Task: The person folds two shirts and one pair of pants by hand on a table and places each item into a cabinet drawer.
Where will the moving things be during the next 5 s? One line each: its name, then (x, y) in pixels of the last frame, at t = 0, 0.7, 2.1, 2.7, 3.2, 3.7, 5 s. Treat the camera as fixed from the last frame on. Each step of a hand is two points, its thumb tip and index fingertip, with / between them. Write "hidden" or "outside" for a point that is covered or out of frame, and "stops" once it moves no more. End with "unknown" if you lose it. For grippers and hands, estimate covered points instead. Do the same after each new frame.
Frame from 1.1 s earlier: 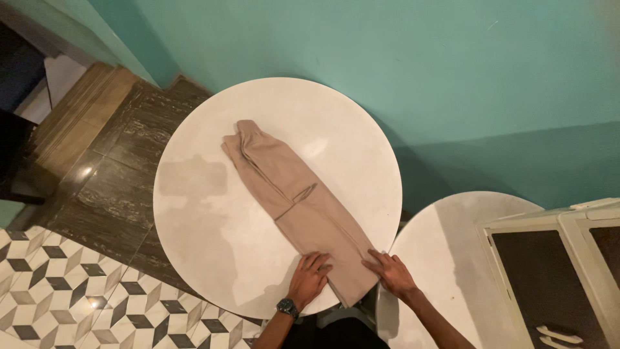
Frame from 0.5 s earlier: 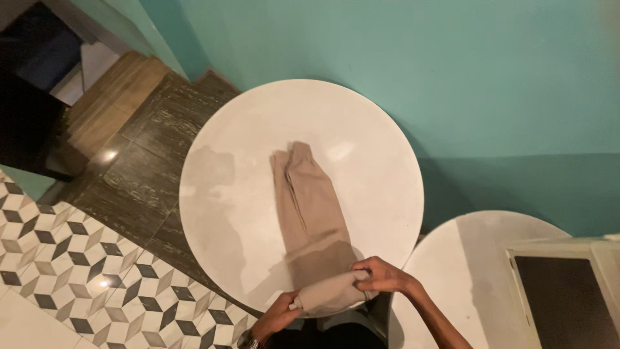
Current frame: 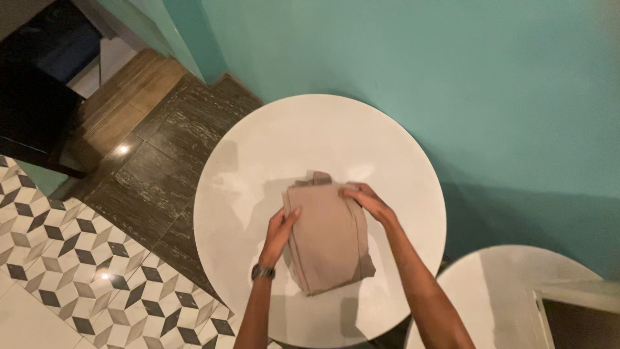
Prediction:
beige pants: (327, 236) (326, 232) (335, 271) (394, 312) outside outside (546, 306)
dark translucent cabinet door with cream handle: (582, 328) (582, 328) (582, 328) (582, 328) (582, 328) (578, 328) (503, 282)
left hand: (297, 217)/(300, 213) (312, 200)/(310, 194) (320, 261)/(317, 251) (407, 287)/(403, 272) outside outside (453, 285)/(457, 270)
right hand: (343, 194)/(340, 192) (329, 202)/(330, 191) (335, 269)/(340, 231) (402, 316)/(413, 295) outside outside (598, 324)/(593, 320)

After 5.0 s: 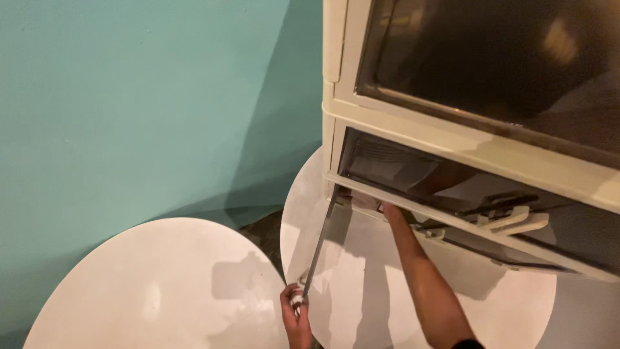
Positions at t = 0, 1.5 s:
dark translucent cabinet door with cream handle: (324, 244) (379, 210)
left hand: (306, 297)/(296, 282) (416, 255)/(409, 230)
right hand: (387, 178)/(385, 175) (424, 259)/(431, 236)

